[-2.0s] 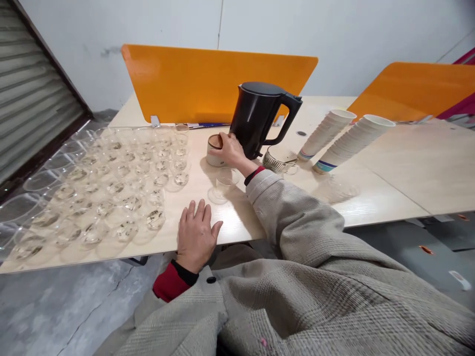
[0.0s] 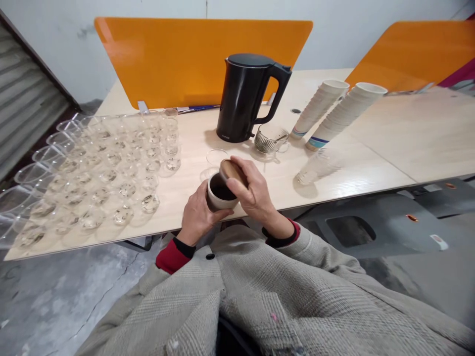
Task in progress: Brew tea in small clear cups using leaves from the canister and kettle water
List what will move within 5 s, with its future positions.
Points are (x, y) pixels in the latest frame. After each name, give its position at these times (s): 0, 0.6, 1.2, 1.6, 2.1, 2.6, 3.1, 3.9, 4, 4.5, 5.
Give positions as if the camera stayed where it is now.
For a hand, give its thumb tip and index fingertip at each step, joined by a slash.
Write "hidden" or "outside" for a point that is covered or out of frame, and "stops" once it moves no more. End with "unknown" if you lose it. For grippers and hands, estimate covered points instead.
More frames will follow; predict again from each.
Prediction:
round wooden lid: (232, 174) (257, 173) stops
long gold spoon: (278, 138) (278, 138) (277, 137) (277, 136) (292, 125) (243, 183) (249, 171) (260, 138) (237, 152) (235, 152) (288, 125)
right hand: (229, 178)/(229, 155) (246, 174)/(256, 161) (282, 131)/(276, 134) (284, 129)/(277, 133) (308, 121)/(297, 126) (245, 181)/(241, 186) (266, 157)/(261, 165) (285, 128)/(269, 136) (255, 137)/(248, 145) (252, 138)/(246, 146) (305, 125)/(293, 126)

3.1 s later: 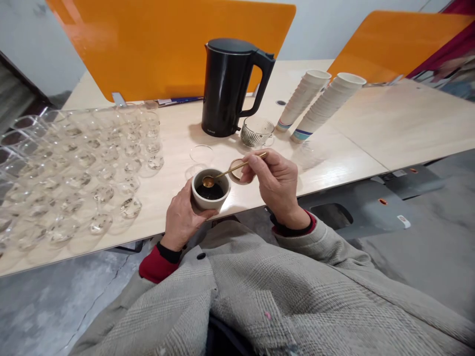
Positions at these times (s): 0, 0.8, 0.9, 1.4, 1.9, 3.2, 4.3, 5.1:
beige ceramic tea canister: (210, 191) (210, 192) (209, 192) (209, 191) (210, 191) (212, 193) (207, 195) (195, 121)
round wooden lid: (239, 171) (239, 171) (239, 171) (239, 171) (239, 171) (234, 166) (204, 187) (197, 105)
long gold spoon: (232, 170) (242, 134) (219, 149) (218, 150) (271, 118) (263, 131) stops
left hand: (217, 209)/(197, 177) (216, 209)/(196, 177) (216, 209)/(195, 176) (216, 209)/(196, 176) (216, 208)/(195, 177) (221, 210)/(197, 183) (219, 209)/(196, 182) (217, 209)/(204, 189)
right hand: (249, 154)/(244, 163) (267, 123)/(252, 131) (237, 133)/(232, 142) (234, 134)/(229, 142) (288, 119)/(276, 120) (231, 176)/(236, 152) (202, 211)/(194, 172) (193, 127)/(190, 94)

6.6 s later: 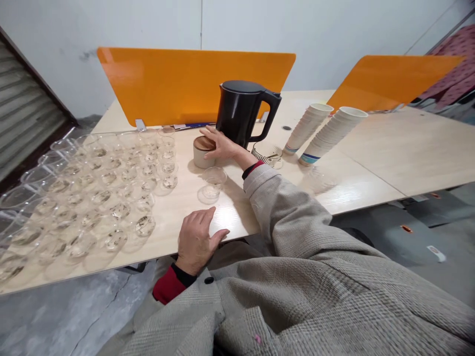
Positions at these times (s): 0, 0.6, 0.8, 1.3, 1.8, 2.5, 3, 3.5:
left hand: (228, 228)/(216, 209) (226, 225)/(216, 209) (226, 225)/(215, 208) (226, 225)/(215, 209) (225, 225)/(217, 209) (215, 217)/(207, 202) (207, 212)/(201, 194) (209, 214)/(203, 196)
right hand: (205, 158)/(198, 133) (263, 170)/(265, 166) (272, 162)/(283, 155) (281, 160)/(281, 160) (275, 164)/(288, 160) (245, 171)/(241, 166) (211, 188)/(213, 165) (216, 195)/(214, 172)

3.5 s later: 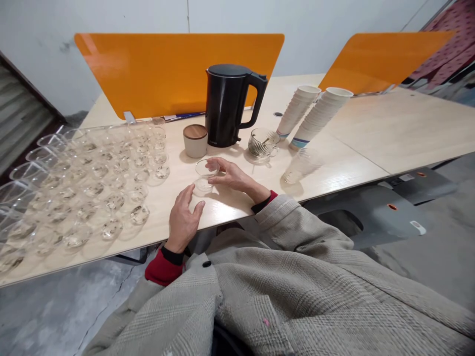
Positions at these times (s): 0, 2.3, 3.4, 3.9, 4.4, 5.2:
black electric kettle: (226, 106) (280, 48) (268, 184) (270, 178) (266, 174) hidden
left hand: (201, 201)/(195, 184) (200, 199)/(193, 187) (255, 199)/(244, 184) (254, 192)/(249, 180) (250, 190)/(247, 179) (249, 188)/(248, 177)
right hand: (207, 182)/(205, 161) outside/(375, 23) (281, 112)/(287, 118) (267, 110)/(275, 116) (256, 109)/(264, 113) unknown

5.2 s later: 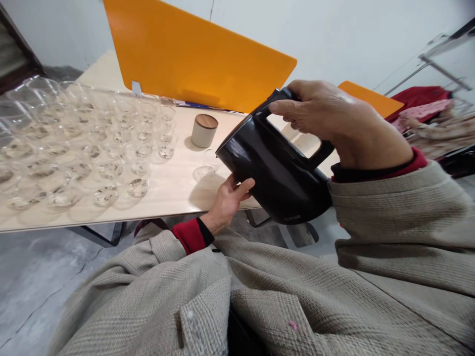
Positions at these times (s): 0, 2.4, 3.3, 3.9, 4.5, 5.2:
black electric kettle: hidden (271, 65) (241, 108) (243, 110) (248, 108) (248, 108)
left hand: (257, 177)/(253, 170) (187, 179)/(183, 168) (188, 178)/(183, 171) (188, 178)/(184, 171) (188, 179)/(184, 172) (193, 179)/(187, 168)

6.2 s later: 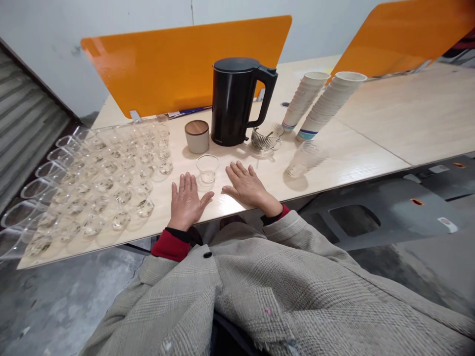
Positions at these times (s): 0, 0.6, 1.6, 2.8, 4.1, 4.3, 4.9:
left hand: (210, 192)/(193, 176) (210, 192)/(193, 176) (210, 190)/(191, 175) (211, 188)/(191, 172) (200, 185)/(191, 173) stops

